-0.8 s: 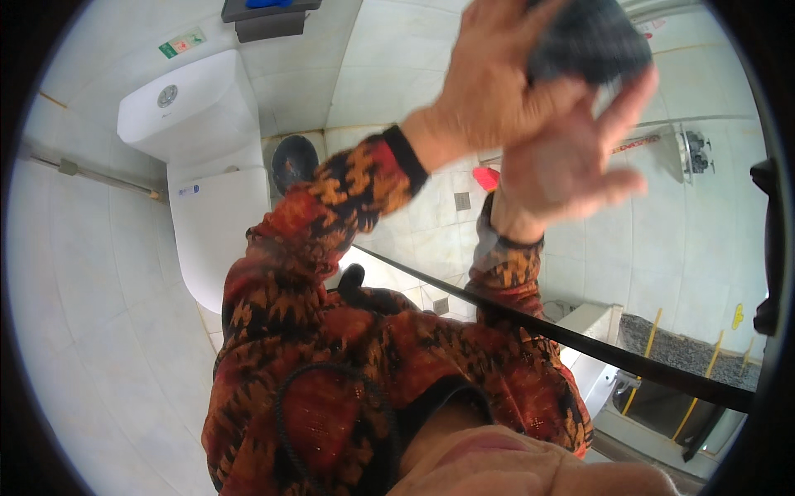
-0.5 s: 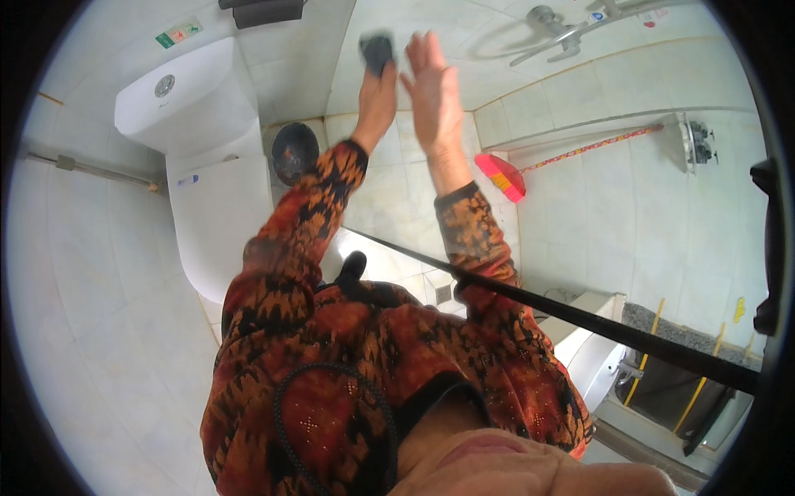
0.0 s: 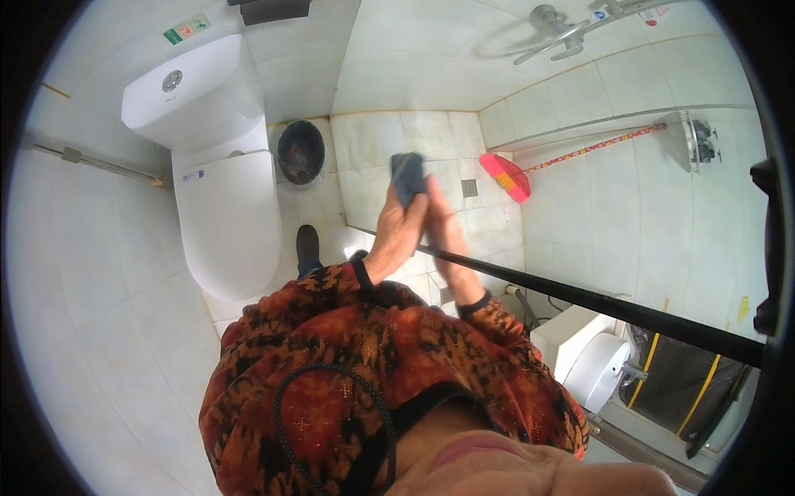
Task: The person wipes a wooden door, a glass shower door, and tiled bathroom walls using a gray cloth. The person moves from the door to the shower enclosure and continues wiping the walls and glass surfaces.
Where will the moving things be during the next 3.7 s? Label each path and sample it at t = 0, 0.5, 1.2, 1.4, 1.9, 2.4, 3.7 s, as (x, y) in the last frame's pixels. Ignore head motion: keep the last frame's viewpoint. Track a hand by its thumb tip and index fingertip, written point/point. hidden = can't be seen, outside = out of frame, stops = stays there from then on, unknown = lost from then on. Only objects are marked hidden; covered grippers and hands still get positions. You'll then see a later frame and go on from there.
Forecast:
dark gray cloth: (407, 176) (404, 8) (496, 113) outside (371, 178) (462, 15) (385, 146)
left hand: (422, 197)/(415, 180) (426, 31)/(416, 27) (494, 161)/(493, 90) (450, 2)/outside (379, 186)/(373, 183) (466, 58)/(457, 24) (393, 160)/(390, 140)
right hand: (449, 207)/(428, 177) (473, 52)/(442, 19) (518, 137)/(489, 90) (459, 29)/(427, 18) (392, 197)/(377, 195) (502, 76)/(480, 28) (469, 150)/(449, 90)

